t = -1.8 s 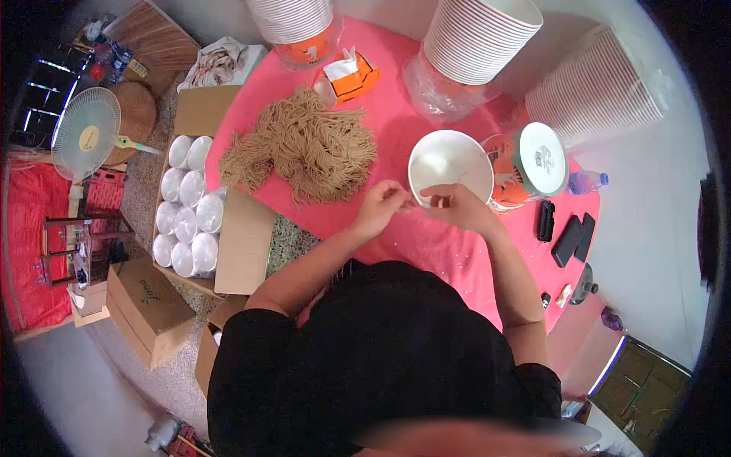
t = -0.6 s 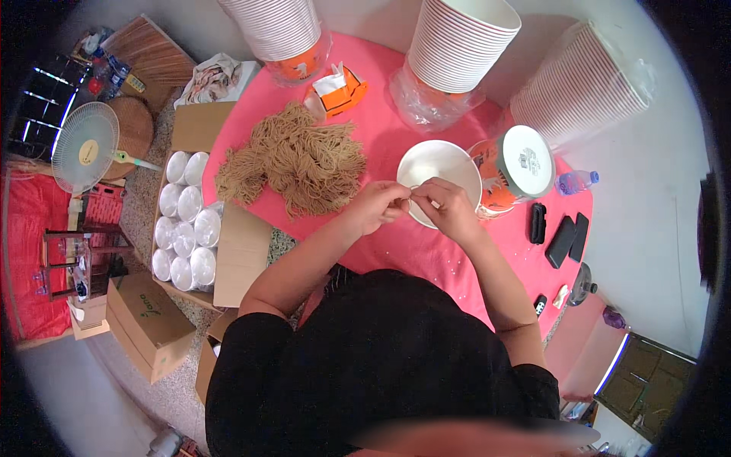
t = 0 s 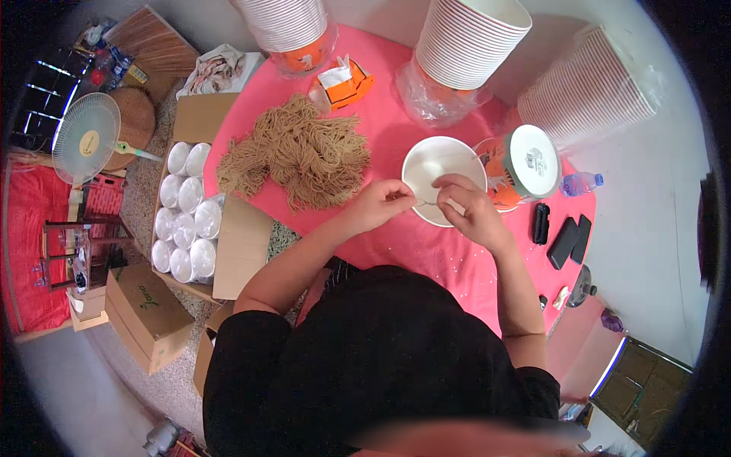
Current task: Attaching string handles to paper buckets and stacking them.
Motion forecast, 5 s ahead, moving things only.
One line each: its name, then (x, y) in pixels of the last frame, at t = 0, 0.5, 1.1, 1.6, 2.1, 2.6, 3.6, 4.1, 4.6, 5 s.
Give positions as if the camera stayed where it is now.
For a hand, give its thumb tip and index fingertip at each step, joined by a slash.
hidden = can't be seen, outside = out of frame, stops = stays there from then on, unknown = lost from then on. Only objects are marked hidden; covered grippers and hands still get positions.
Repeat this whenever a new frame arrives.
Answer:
piece of brown twine: (427, 203) (419, 198) (418, 202) (416, 200) (412, 200) (416, 201) (420, 204) (420, 201) (424, 206) (416, 208)
right hand: (447, 199)/(449, 197) (424, 196)/(426, 200) (422, 196)/(421, 203) (421, 195)/(419, 202) (419, 200)/(419, 201) (423, 202)/(424, 199) (425, 202)/(422, 206) (424, 202)/(427, 202) (430, 205)/(432, 205) (433, 213)/(435, 209)

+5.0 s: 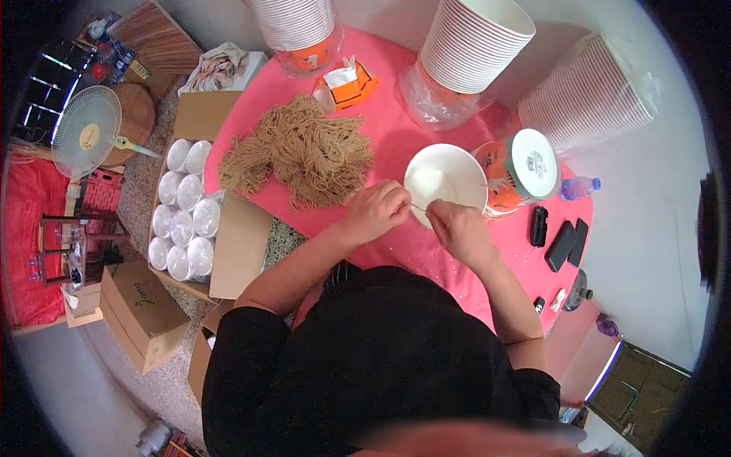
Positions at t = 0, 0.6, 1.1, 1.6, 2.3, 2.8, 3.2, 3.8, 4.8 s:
orange paper bucket: (445, 185) (445, 195) (439, 177) (451, 202) (525, 166) (517, 169) stops
orange paper bucket: hidden hidden hidden hidden hidden hidden (482, 5) (562, 46) (427, 199)
piece of brown twine: (419, 208) (433, 200) (434, 235) hidden hidden hidden hidden hidden hidden
left hand: (405, 205)/(406, 199) (393, 185)/(392, 179) (398, 163)/(399, 169) (388, 165)/(392, 182) (396, 199)/(399, 205) (445, 147)/(434, 125) (487, 57)/(437, 12) (378, 118)/(379, 114) (364, 157)/(367, 157)
right hand: (436, 213)/(438, 209) (456, 211)/(452, 213) (453, 257)/(452, 248) (476, 249)/(469, 233) (570, 168)/(564, 174) (534, 105)/(541, 88) (478, 28)/(481, 33) (628, 78)/(624, 60) (452, 200)/(449, 194)

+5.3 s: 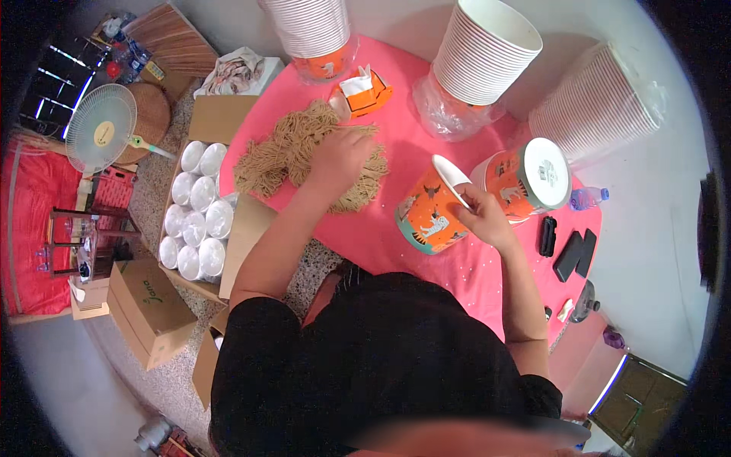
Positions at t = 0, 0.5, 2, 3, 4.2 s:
orange paper bucket: (435, 208) (439, 212) (444, 212) (459, 229) (472, 225)
piece of brown twine: hidden (373, 178) (439, 209) (434, 217) (488, 197)
left hand: (370, 152)/(365, 147) (361, 188)/(361, 186) (433, 208)/(428, 204) (377, 204)/(378, 195) (443, 170)/(453, 167)
right hand: (456, 208)/(452, 197) (460, 213)/(457, 203) (445, 217)/(442, 206) (497, 248)/(500, 247) (558, 189)/(568, 168)

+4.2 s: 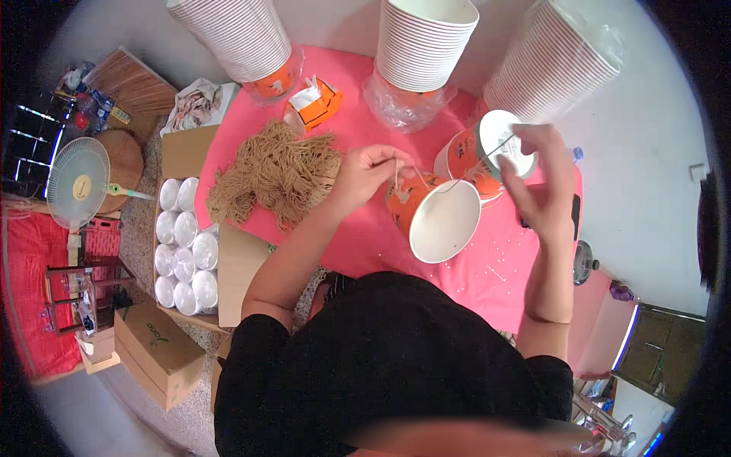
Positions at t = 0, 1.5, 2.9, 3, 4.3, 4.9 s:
orange paper bucket: (434, 215) (424, 203) (413, 201) stops
piece of brown twine: (445, 183) (403, 156) (390, 174) (390, 174) (392, 167) (405, 170)
left hand: (400, 164)/(409, 159) (395, 150)/(403, 163) (386, 165)/(388, 162) (386, 165)/(388, 162) (384, 166)/(386, 164) (391, 169)/(387, 167)
right hand: (515, 160)/(520, 135) (414, 158)/(414, 150) (394, 162)/(392, 167) (394, 163)/(392, 168) (397, 170)/(399, 169) (413, 174)/(417, 172)

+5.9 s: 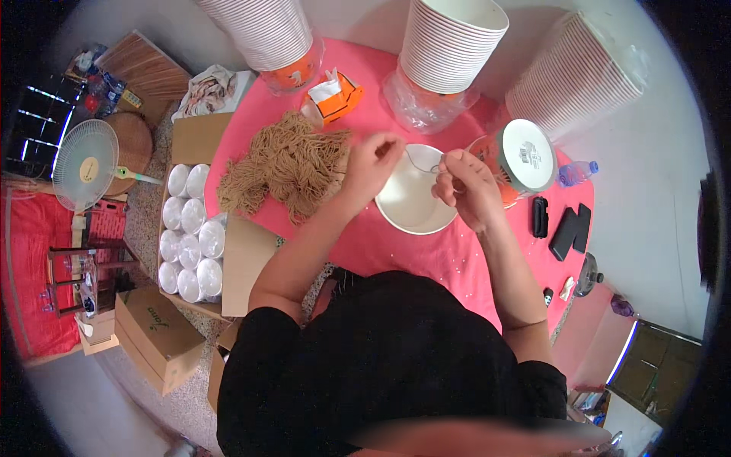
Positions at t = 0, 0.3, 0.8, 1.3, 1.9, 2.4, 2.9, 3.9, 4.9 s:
orange paper bucket: (416, 191) (415, 191) (418, 188) (418, 187) (430, 185) (450, 181) (452, 178) (427, 169) (441, 196)
piece of brown twine: (425, 169) (430, 175) (434, 182) (408, 189) (422, 191) (441, 186) (445, 181) (405, 202) (409, 199)
left hand: (402, 146)/(403, 142) (419, 180)/(425, 171) (404, 204)/(407, 203) (406, 201)/(403, 191) (409, 230)/(413, 226) (407, 226)/(413, 220) (407, 224)/(415, 216) (396, 208)/(395, 201) (397, 184)/(404, 183)
right hand: (450, 159)/(442, 171) (447, 157)/(439, 167) (470, 150)/(462, 154) (416, 208)/(409, 193) (446, 212)/(444, 210) (447, 223)/(446, 221) (445, 223)/(444, 220) (409, 210)/(403, 201) (425, 200)/(422, 196)

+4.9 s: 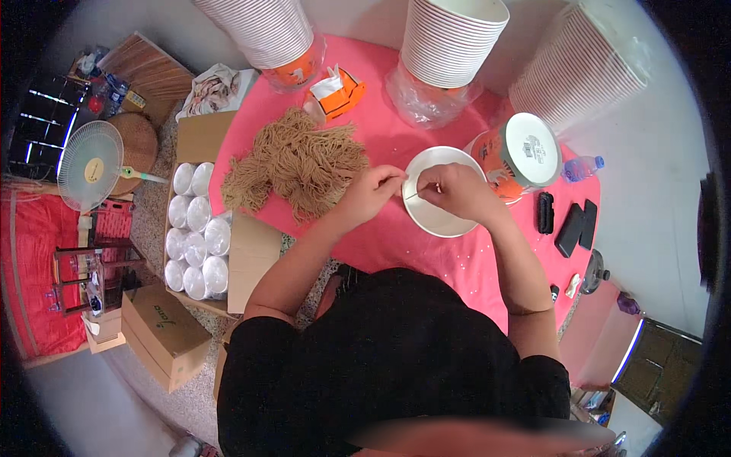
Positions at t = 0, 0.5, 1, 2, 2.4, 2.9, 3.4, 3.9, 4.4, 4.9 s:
orange paper bucket: (444, 191) (445, 192) (441, 194) (442, 194) (442, 196) (443, 196) (437, 192) (437, 192) (428, 188) (427, 181)
left hand: (400, 179)/(407, 178) (405, 190)/(410, 198) (403, 197)/(406, 195) (408, 198)/(408, 193) (406, 193)/(408, 189) (404, 190)/(406, 192) (406, 192)/(408, 190) (418, 192)/(415, 187) (384, 191)/(380, 189) (380, 188)/(382, 187)
right hand: (428, 195)/(425, 192) (418, 191)/(414, 181) (440, 186)/(441, 184) (419, 193)/(418, 197) (418, 188)/(416, 187) (422, 194)/(420, 190) (427, 189)/(431, 188) (429, 191)/(433, 187) (449, 194)/(448, 196) (451, 238)/(452, 231)

